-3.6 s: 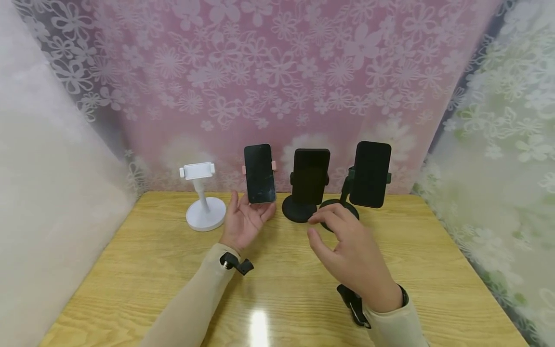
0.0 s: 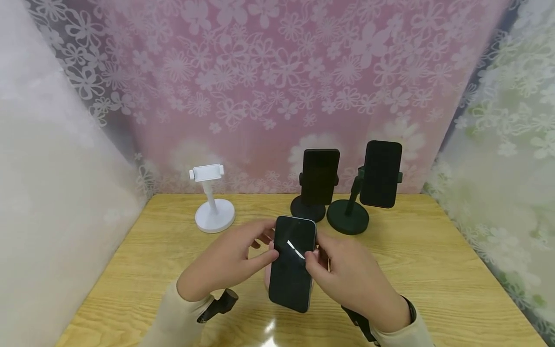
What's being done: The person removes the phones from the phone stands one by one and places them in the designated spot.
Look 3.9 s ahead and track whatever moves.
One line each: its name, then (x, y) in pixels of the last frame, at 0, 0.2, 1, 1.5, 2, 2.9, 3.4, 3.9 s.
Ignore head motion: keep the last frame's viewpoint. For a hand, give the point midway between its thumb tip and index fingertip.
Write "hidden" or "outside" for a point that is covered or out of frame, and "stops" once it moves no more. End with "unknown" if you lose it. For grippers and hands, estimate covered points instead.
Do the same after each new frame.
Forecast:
pink phone stand: (272, 273) (269, 274) (267, 273) (265, 273) (266, 274) (264, 273) stops
left hand: (288, 238) (287, 241) (281, 256) (278, 253) (282, 258) (277, 253) stops
right hand: (315, 255) (314, 255) (309, 251) (313, 250) (313, 253) (309, 247) (311, 220) (278, 222)

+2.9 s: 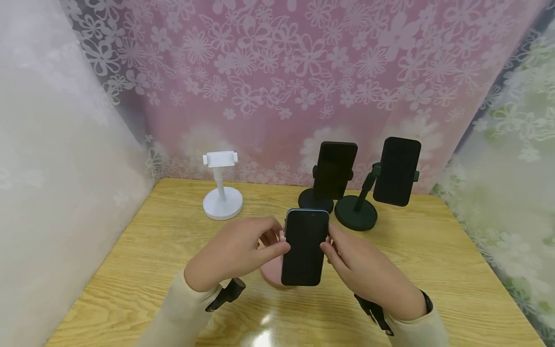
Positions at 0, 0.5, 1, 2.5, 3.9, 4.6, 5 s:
black smartphone with silver-blue edge: (305, 247) (305, 247) (299, 251) (302, 256) (305, 260) stops
right hand: (323, 240) (330, 213) (295, 213) (295, 221) (301, 223) (299, 227) (297, 225)

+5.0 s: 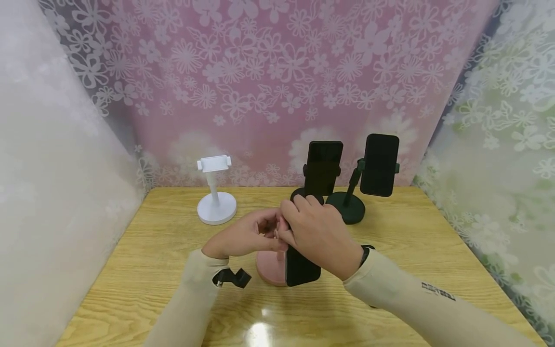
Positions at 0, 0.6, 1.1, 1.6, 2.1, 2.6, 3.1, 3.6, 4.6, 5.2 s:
black smartphone with silver-blue edge: (302, 254) (302, 254) (304, 255) (304, 255) (305, 256) (305, 256) (304, 258) (325, 285) (344, 284) (341, 284)
left hand: (293, 238) (295, 238) (298, 234) (295, 232) (293, 232) (294, 232) (294, 233) (295, 234) (305, 228) (304, 228)
right hand: (294, 219) (294, 219) (294, 219) (293, 219) (293, 220) (292, 220) (302, 225) (325, 254) (328, 255) (321, 257)

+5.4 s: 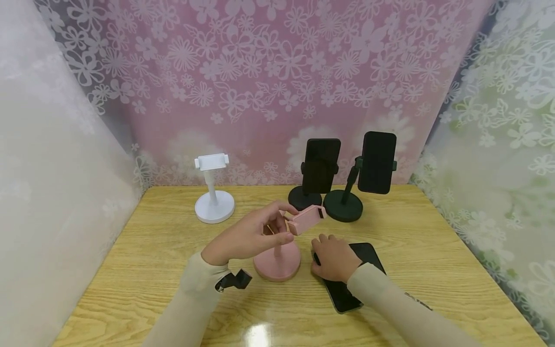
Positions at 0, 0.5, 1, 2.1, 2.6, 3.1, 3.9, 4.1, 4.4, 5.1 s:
pink phone stand: (279, 248) (280, 249) (281, 247) (270, 199) (266, 189) stops
left hand: (302, 225) (302, 226) (303, 224) (268, 164) (261, 160) (269, 178) (266, 192) stops
right hand: (320, 258) (327, 255) (336, 232) (330, 215) (328, 213) (323, 208) (328, 187) (334, 182) (331, 182) (337, 176)

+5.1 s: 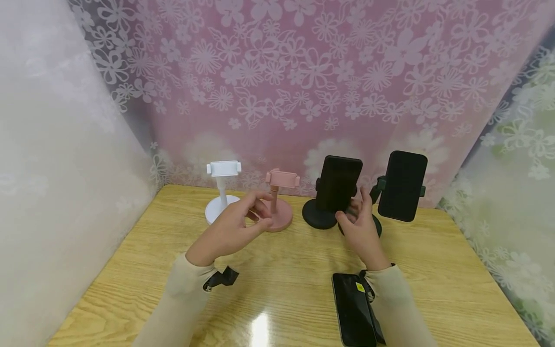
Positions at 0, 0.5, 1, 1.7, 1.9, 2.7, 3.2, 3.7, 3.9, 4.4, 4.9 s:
black phone stand: (320, 209) (321, 213) (322, 236) (312, 264) (300, 269) (283, 277) (283, 279) (280, 278) (279, 279) (291, 268) (289, 265)
all-black smartphone: (338, 184) (328, 200) (330, 199) (310, 218) (307, 222) (298, 258) (299, 258) (293, 254) (293, 257) (302, 239) (300, 238)
left hand: (280, 210) (280, 213) (279, 216) (284, 223) (287, 229) (279, 265) (284, 266) (275, 255) (279, 259) (287, 242) (288, 240)
right hand: (355, 196) (340, 203) (343, 202) (328, 217) (325, 220) (316, 253) (318, 253) (314, 247) (312, 250) (321, 236) (321, 239)

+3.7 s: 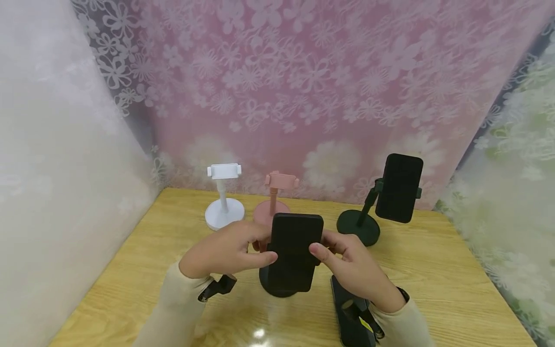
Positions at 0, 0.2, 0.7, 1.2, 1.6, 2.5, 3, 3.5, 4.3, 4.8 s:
black phone stand: (281, 278) (280, 278) (292, 268) (290, 265) stops
all-black smartphone: (294, 253) (295, 255) (303, 237) stops
left hand: (276, 255) (281, 259) (288, 242) (289, 240) (287, 241) (288, 243) (291, 242) (291, 245) (305, 237) (303, 238)
right hand: (314, 247) (313, 250) (321, 235) (320, 238) (319, 226) (298, 209) (291, 215) (293, 215) (297, 220) (297, 219)

